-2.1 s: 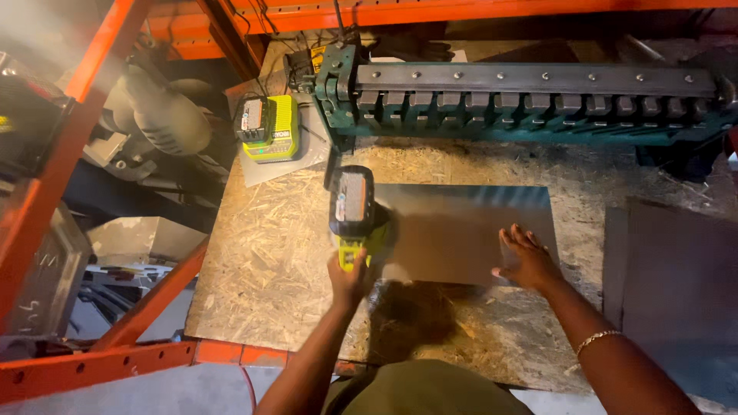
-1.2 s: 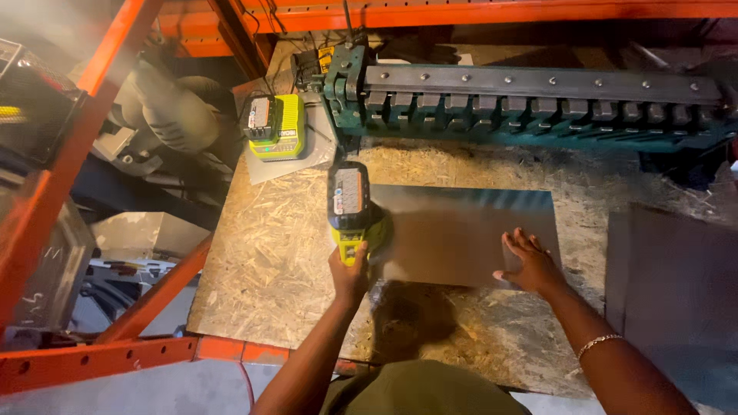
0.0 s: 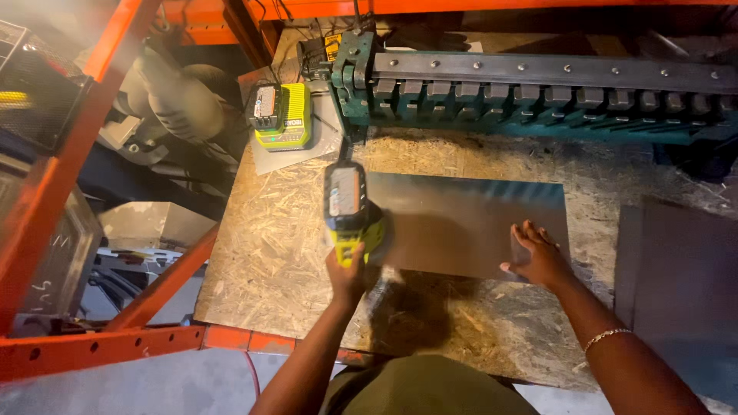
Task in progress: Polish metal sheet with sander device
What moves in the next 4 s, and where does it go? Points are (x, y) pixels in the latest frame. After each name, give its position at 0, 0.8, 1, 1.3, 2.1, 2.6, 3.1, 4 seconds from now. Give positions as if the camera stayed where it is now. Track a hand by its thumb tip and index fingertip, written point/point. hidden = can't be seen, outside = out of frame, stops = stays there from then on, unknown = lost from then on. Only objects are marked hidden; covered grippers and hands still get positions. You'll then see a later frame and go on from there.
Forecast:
lime green cordless sander: (354, 229) (421, 222) (406, 208) (380, 224) (422, 213) (386, 210) stops
black battery pack with grey label: (346, 195) (434, 188) (414, 171) (376, 187) (434, 179) (381, 173) stops
left hand: (364, 243)/(359, 251) (438, 241)/(424, 248) (424, 224)/(410, 230) (387, 239)/(381, 248) (442, 232)/(426, 241) (399, 220)/(392, 232) (392, 225)/(386, 238) (376, 226)/(381, 236)

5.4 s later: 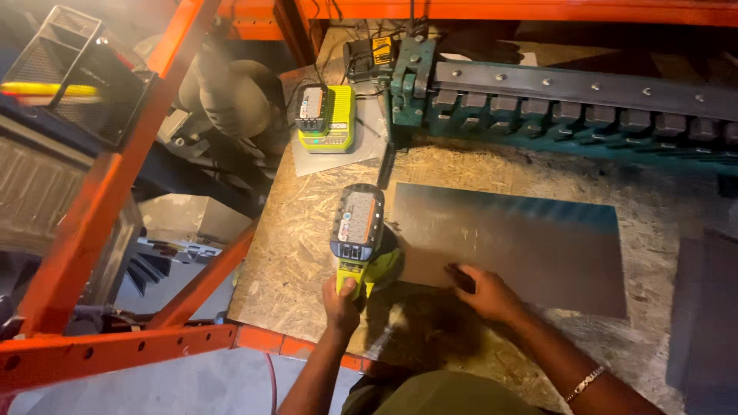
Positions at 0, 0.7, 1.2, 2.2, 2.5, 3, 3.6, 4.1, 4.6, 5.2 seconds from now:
lime green cordless sander: (364, 259) (337, 251) (320, 236) (326, 239) (325, 242) (323, 246) (308, 241) (339, 227) stops
black battery pack with grey label: (357, 220) (337, 215) (315, 212) (317, 216) (316, 216) (316, 218) (306, 215) (341, 142) (385, 181) (367, 184)
left hand: (353, 277)/(359, 285) (337, 266)/(340, 273) (346, 252)/(299, 240) (332, 239)/(302, 229) (330, 238)/(303, 227) (336, 219)/(311, 209) (334, 213)/(310, 200) (347, 242)/(290, 224) (315, 125)/(289, 105) (333, 101)/(294, 83)
right hand: (455, 290)/(458, 271) (409, 263)/(415, 246) (307, 242)/(304, 187) (311, 237)/(308, 200) (308, 238)/(307, 198) (307, 244)/(308, 197) (295, 239)/(293, 198) (313, 160)/(328, 131) (371, 171)/(380, 173) (355, 186)/(366, 158)

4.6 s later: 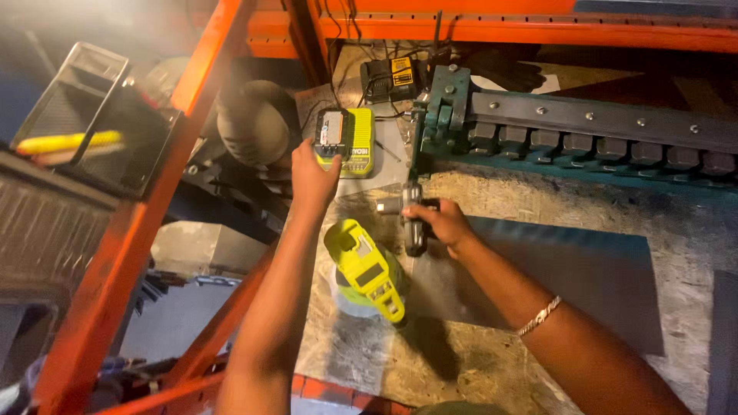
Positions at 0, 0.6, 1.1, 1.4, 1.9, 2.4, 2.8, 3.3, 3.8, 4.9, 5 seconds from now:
lime green cordless sander: (366, 272) (366, 272) (366, 272) (366, 272) (366, 272) (366, 272) (366, 272) (366, 272) (367, 261) (392, 281) (397, 286)
black battery pack with grey label: (413, 218) (393, 213) (357, 174) (360, 170) (360, 165) (340, 123) (328, 133) (336, 136) stops
black battery pack with grey label: (332, 131) (330, 121) (336, 121) (338, 118) (314, 109) (285, 215) (289, 229) (293, 240) (311, 256) (363, 243) (362, 245)
left hand: (338, 158)/(309, 138) (350, 128)/(310, 110) (355, 133)/(321, 121) (357, 131)/(322, 119) (336, 116)/(288, 103) (298, 220)/(261, 204) (303, 231)/(272, 221) (311, 243)/(280, 229) (325, 250)/(296, 230) (389, 238)/(337, 214) (386, 240)/(344, 213)
right hand: (403, 213)/(409, 212) (384, 227)/(391, 194) (361, 184)/(362, 143) (369, 179)/(366, 157) (370, 178)/(371, 154) (317, 114)/(340, 105) (310, 137)/(335, 107) (302, 124)/(328, 96) (379, 284)/(377, 268) (346, 318)/(376, 266) (348, 317)/(381, 262)

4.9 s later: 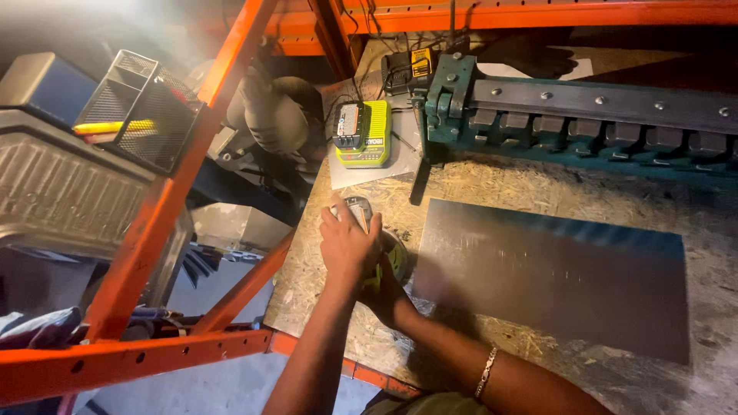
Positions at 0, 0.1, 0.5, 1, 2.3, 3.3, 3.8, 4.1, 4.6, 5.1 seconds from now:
lime green cordless sander: (384, 257) (386, 261) (389, 260) (372, 259) (533, 332) (609, 323) (611, 312) (597, 312) (606, 325) (657, 332)
black battery pack with grey label: (355, 219) (355, 221) (359, 215) (353, 227) (538, 255) (642, 253) (638, 257) (625, 274) (625, 288) (707, 292)
left hand: (382, 216)/(336, 193) (379, 218)/(343, 192) (381, 212)/(353, 193) (332, 242)/(318, 220) (499, 290)/(503, 293) (443, 296)/(453, 269) (451, 301)/(451, 279) (444, 300)/(452, 278) (455, 305)/(455, 277) (456, 304)/(454, 275)
right hand: (336, 287)/(374, 244) (335, 285)/(377, 239) (337, 282)/(371, 239) (358, 276)/(374, 293) (553, 309)/(536, 332) (633, 326)/(611, 328) (613, 322)/(606, 335) (575, 337)/(593, 348) (581, 356)/(599, 360) (636, 356)/(648, 362)

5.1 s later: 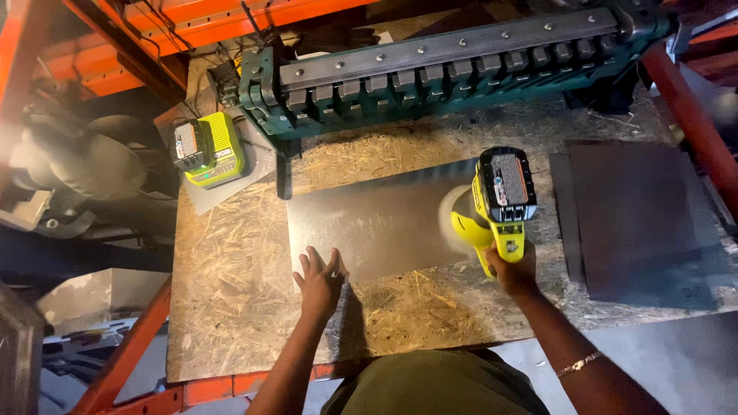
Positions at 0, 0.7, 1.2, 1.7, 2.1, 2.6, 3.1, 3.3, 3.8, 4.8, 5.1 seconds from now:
lime green cordless sander: (487, 226) (471, 180) (484, 203) (506, 227) (490, 195) (445, 181) (440, 216) (453, 232) (470, 221) (463, 183) (408, 190)
black battery pack with grey label: (506, 183) (488, 131) (500, 159) (532, 191) (515, 152) (458, 137) (447, 177) (463, 196) (483, 184) (480, 139) (410, 150)
right hand: (484, 251)/(492, 252) (477, 196)/(481, 196) (490, 231)/(494, 228) (508, 259)/(513, 254) (491, 222)/(496, 218) (448, 203)/(453, 202) (449, 244)/(453, 243) (464, 264)/(470, 259) (485, 252)/(486, 247) (466, 205)/(474, 204) (413, 218)/(418, 212)

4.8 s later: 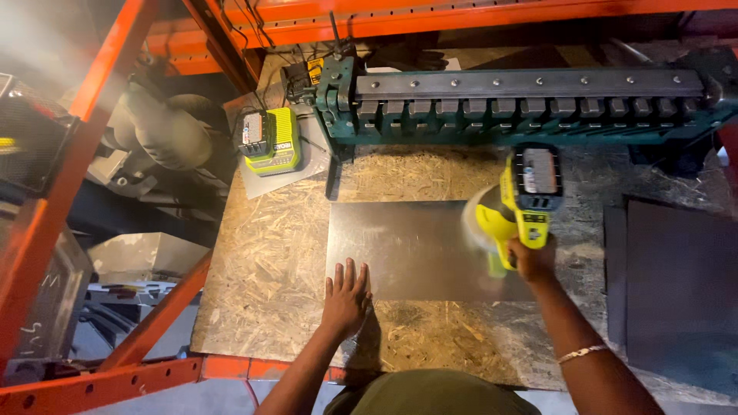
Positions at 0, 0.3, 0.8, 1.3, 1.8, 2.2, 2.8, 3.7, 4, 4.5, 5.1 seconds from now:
lime green cordless sander: (511, 216) (455, 212) (410, 223) (483, 221) (522, 218) (459, 211) (441, 223) (513, 228) (466, 222) (415, 217) (482, 217)
black battery pack with grey label: (537, 175) (464, 174) (408, 188) (500, 183) (557, 181) (474, 174) (448, 187) (540, 191) (474, 183) (415, 182) (496, 178)
right hand: (510, 238)/(518, 239) (455, 240)/(461, 235) (416, 251)/(426, 240) (484, 250)/(490, 248) (513, 242)/(519, 241) (457, 238)/(464, 235) (448, 252)/(454, 248) (508, 255)/(514, 256) (459, 247)/(467, 243) (420, 246)/(423, 241) (490, 242)/(494, 241)

